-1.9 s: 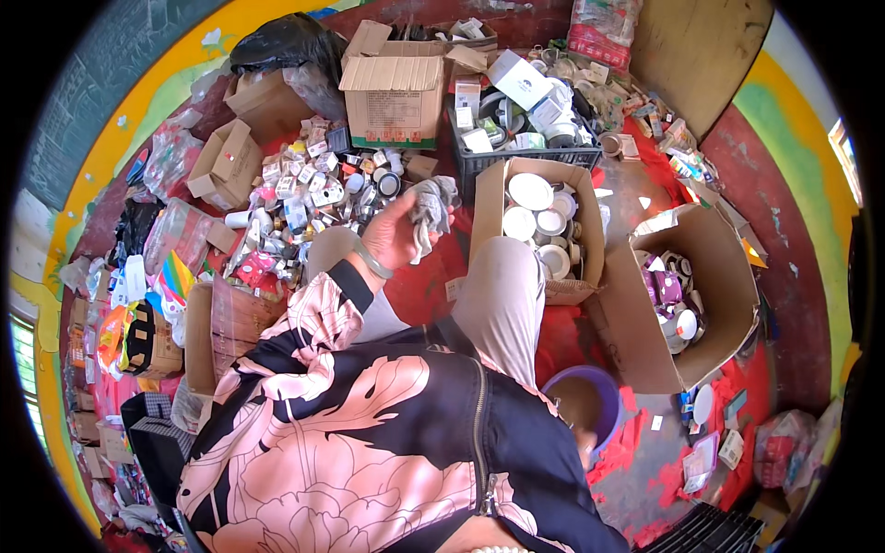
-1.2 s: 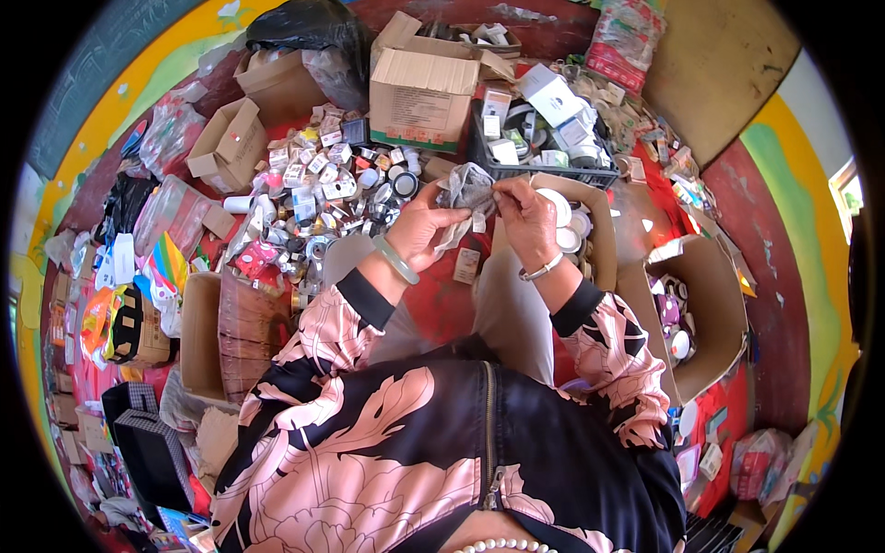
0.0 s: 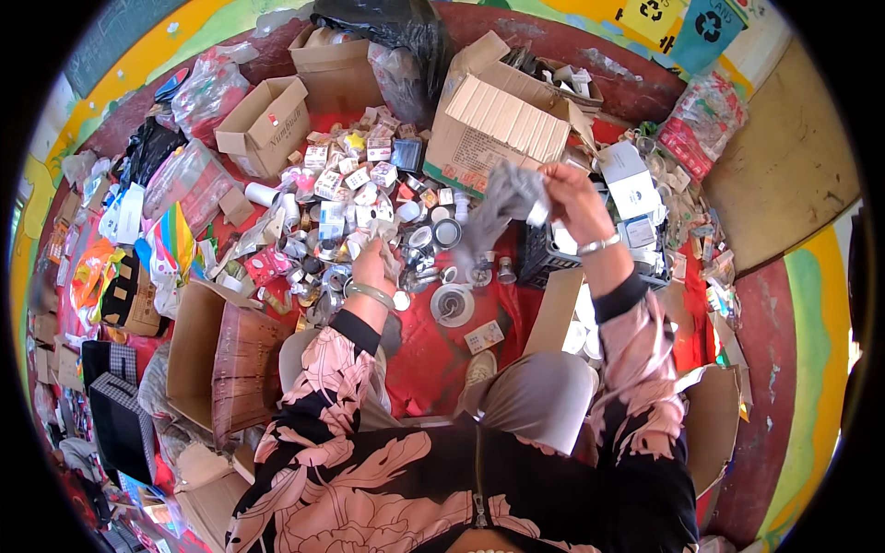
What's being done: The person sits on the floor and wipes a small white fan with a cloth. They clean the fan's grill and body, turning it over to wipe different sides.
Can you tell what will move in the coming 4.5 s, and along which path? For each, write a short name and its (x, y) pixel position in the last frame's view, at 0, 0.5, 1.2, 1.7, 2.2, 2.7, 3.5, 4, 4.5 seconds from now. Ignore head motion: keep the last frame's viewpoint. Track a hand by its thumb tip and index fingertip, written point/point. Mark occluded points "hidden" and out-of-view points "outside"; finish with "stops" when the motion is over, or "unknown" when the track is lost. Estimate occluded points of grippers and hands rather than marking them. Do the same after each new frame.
white round fan with dark finned center: (452, 306) (452, 306) (452, 306) (456, 318) (476, 317) (501, 276) (472, 293) (460, 284) (470, 278)
gray cloth: (498, 210) (560, 129) (546, 144) stops
small white wiping cloth: (389, 256) (397, 249) (540, 253) (534, 273) (528, 274) (553, 238) (492, 275) (495, 270) (497, 265)
left hand: (376, 238)/(383, 237) (398, 257)/(399, 249) (461, 246)/(466, 246) (454, 317)/(435, 308) (471, 300)/(474, 300) (480, 266)/(489, 261) (452, 290)/(460, 276) (439, 283)/(449, 271) (449, 286)/(455, 269)
right hand: (544, 181)/(536, 177) (561, 86)/(567, 88) (553, 257)/(550, 238) (546, 274)/(545, 260) (541, 274)/(539, 260) (566, 241)/(572, 229) (500, 269)/(501, 260) (482, 289)/(477, 280) (501, 269)/(496, 263)

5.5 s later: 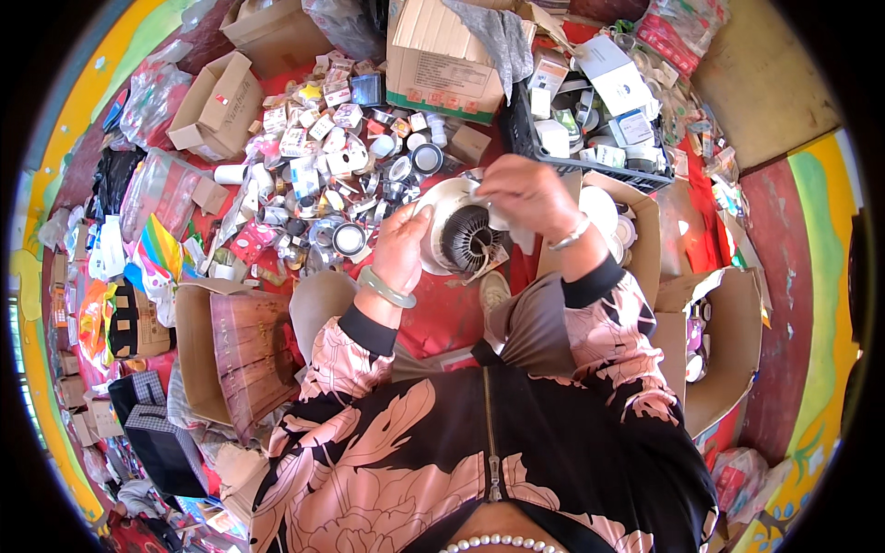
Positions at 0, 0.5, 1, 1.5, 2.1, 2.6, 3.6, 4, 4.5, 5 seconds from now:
white round fan with dark finned center: (463, 229) (461, 227) (455, 239) (466, 260) (443, 217) (447, 210) (437, 198) (433, 195) (435, 187) (389, 178)
small white wiping cloth: (509, 221) (518, 226) (510, 241) (477, 218) (468, 184) (468, 179) (434, 194) (450, 173) (417, 179) (411, 216)
left hand: (425, 207)/(437, 199) (423, 205)/(436, 200) (423, 212)/(437, 208) (447, 232)/(455, 234) (420, 208)/(427, 199) (425, 209)/(425, 191) (413, 199)/(423, 188) (410, 192)/(423, 185) (407, 197)/(417, 190) (346, 186)/(362, 178)
right hand: (492, 200)/(486, 191) (494, 197)/(491, 182) (486, 210)/(484, 201) (470, 219)/(471, 213) (480, 214)/(471, 201) (482, 213)/(465, 193) (465, 218)/(442, 213) (477, 178)/(464, 153) (428, 243)/(407, 206) (429, 257)/(404, 229)

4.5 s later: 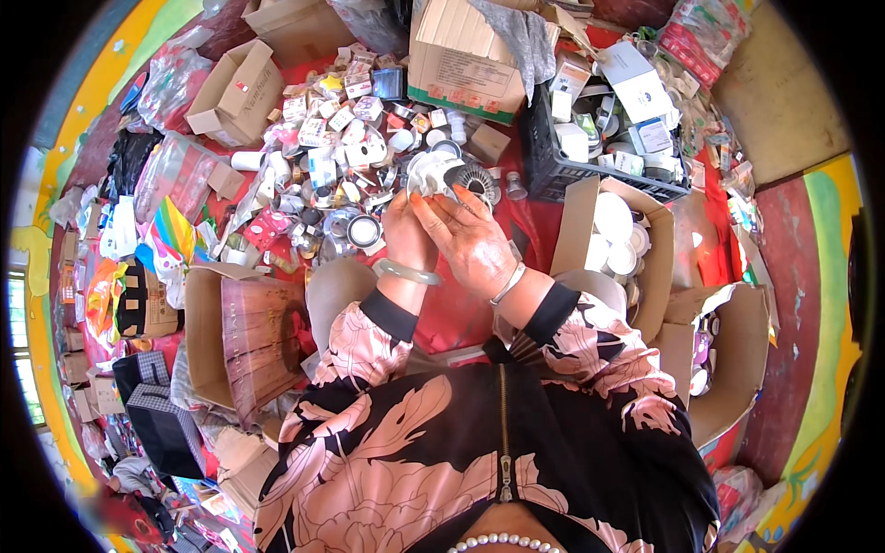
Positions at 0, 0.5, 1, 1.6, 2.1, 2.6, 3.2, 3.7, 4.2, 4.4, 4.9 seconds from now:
white round fan with dark finned center: (451, 184) (405, 172) (424, 173) (434, 182) (444, 181) (452, 199) (474, 228) (466, 216) (475, 236) stops
small white wiping cloth: (433, 174) (426, 210) (418, 201) (435, 174) (457, 152) (558, 142) (495, 180) (554, 154) (490, 208) (505, 205) (510, 210)
left hand: (422, 192)/(433, 185) (361, 178)/(378, 171) (388, 183)/(402, 168) (421, 194)/(434, 187) (430, 199)/(439, 187) (414, 191)/(425, 179) (431, 198)/(451, 191) (435, 200)/(446, 186) (464, 217)/(470, 205) (473, 228)/(473, 218) (480, 229)/(479, 217)
right hand: (442, 239)/(423, 201) (442, 252)/(418, 223) (434, 244)/(410, 212) (437, 228)/(432, 185) (454, 209)/(457, 164) (578, 130)/(576, 120) (500, 194)/(483, 177) (550, 151)/(553, 137) (501, 208)/(491, 199) (502, 212)/(491, 194) (508, 215)/(502, 203)

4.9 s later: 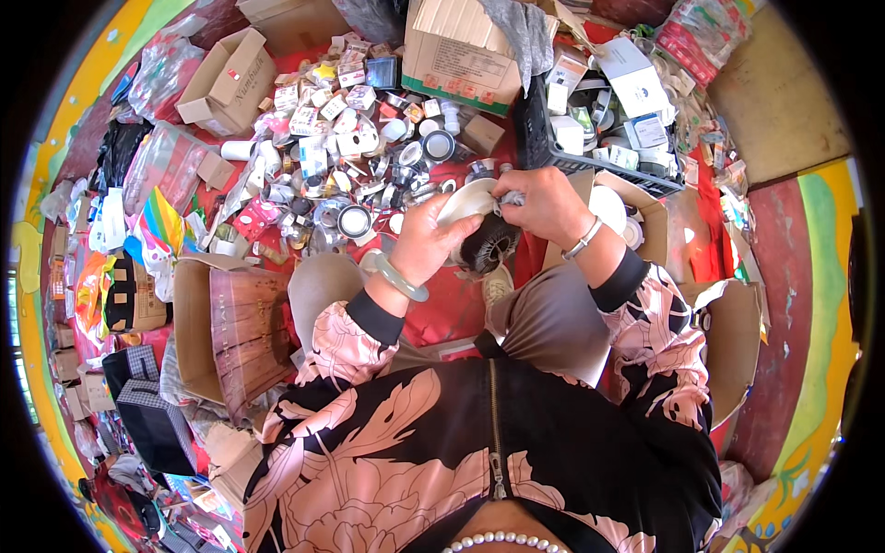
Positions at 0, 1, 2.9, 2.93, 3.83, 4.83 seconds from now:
white round fan with dark finned center: (478, 228) (481, 234) (478, 208) (477, 208) (455, 181) (432, 163)
small white wiping cloth: (509, 200) hidden (524, 152) (516, 157) (469, 174) (448, 194)
left hand: (479, 219)/(477, 207) (472, 218)/(475, 205) (457, 205)/(462, 179) (458, 205)/(462, 179) (429, 190)/(457, 177) (383, 170)/(416, 150)
right hand: (506, 206)/(501, 194) (511, 210)/(498, 206) (536, 159)/(529, 145) (531, 164)/(525, 153) (455, 214)/(457, 195) (451, 228)/(439, 195)

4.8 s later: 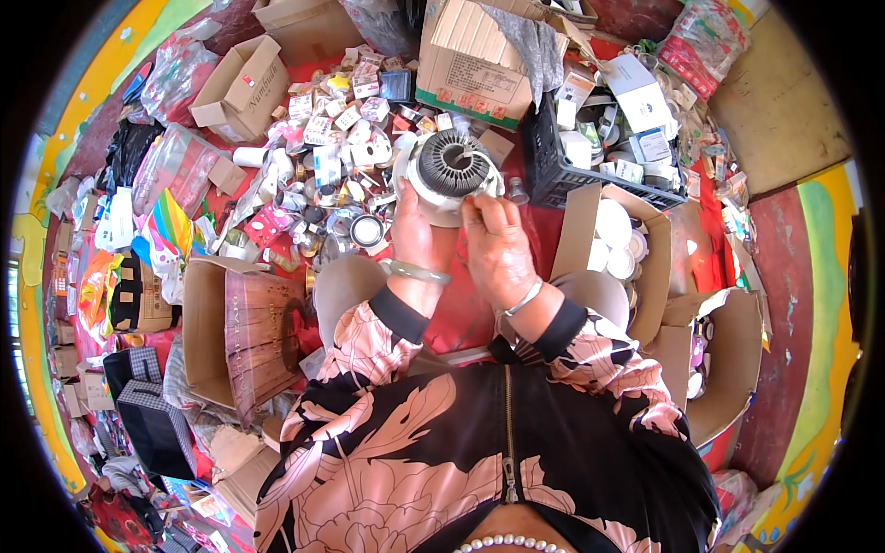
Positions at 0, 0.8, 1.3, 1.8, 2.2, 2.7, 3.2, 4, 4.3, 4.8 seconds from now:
white round fan with dark finned center: (452, 173) (467, 179) (455, 175) (457, 179) (449, 176) (464, 187) (447, 175) stops
small white wiping cloth: (469, 202) (437, 193) (428, 200) (433, 198) (434, 199) (437, 200) (531, 159) (507, 182) (483, 173) (456, 213)
left hand: (406, 178)/(437, 160) (420, 192)/(445, 178) (411, 189)/(434, 171) (437, 198)/(441, 180) (457, 207)/(458, 187) (427, 195)/(440, 174) (394, 172)/(420, 154) (400, 181)/(423, 161) (402, 187)/(425, 167) (401, 188)/(425, 169)
right hand: (471, 234)/(461, 203) (462, 239)/(449, 210) (455, 231)/(446, 205) (455, 232)/(447, 210) (456, 202)/(455, 191) (465, 232)/(451, 212) (540, 148)/(536, 143) (524, 179)/(522, 175) (477, 195)/(478, 191) (463, 220)/(457, 209)

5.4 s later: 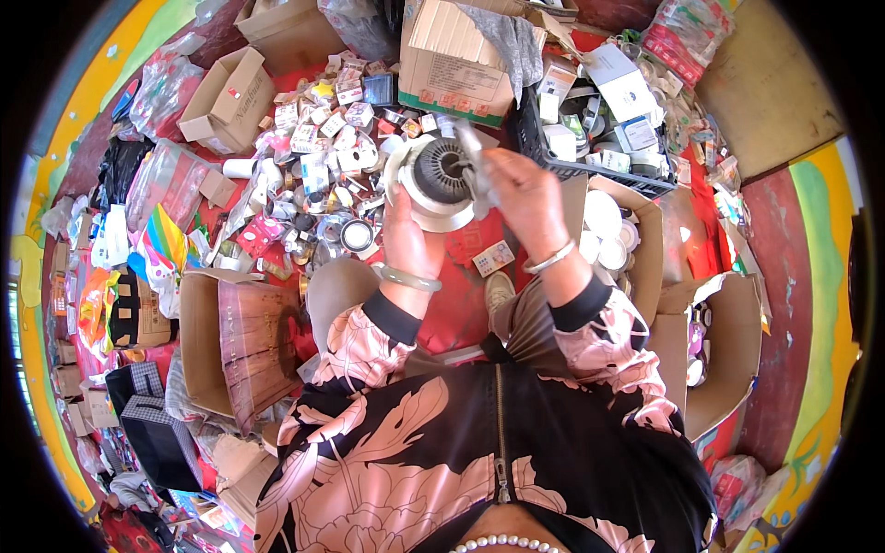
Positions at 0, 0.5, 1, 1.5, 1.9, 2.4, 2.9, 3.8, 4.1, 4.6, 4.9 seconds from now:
white round fan with dark finned center: (441, 180) (445, 187) (442, 190) (445, 187) (448, 186) (407, 235) (387, 312) (430, 338) (427, 339) (415, 331) (418, 334)
small white wiping cloth: (476, 166) (479, 178) (479, 179) (503, 175) (505, 189) (465, 189) (404, 262) (395, 286) (443, 288) (535, 188) (458, 290)
left hand: (395, 184)/(409, 163) (401, 188)/(419, 168) (400, 187)/(419, 170) (401, 184)/(421, 169) (404, 185)/(422, 166) (363, 250)/(377, 219) (387, 300)/(374, 273) (414, 303)/(418, 289) (432, 309)/(430, 298) (407, 305)/(401, 304) (407, 300)/(398, 304)
right hand: (495, 168)/(490, 155) (485, 179)/(491, 171) (498, 203)/(492, 178) (514, 187)/(501, 182) (506, 190)/(498, 194) (473, 210)/(462, 201) (426, 269)/(399, 257) (443, 299)/(426, 286) (471, 289)/(465, 285) (545, 202)/(534, 184) (458, 288)/(456, 275)

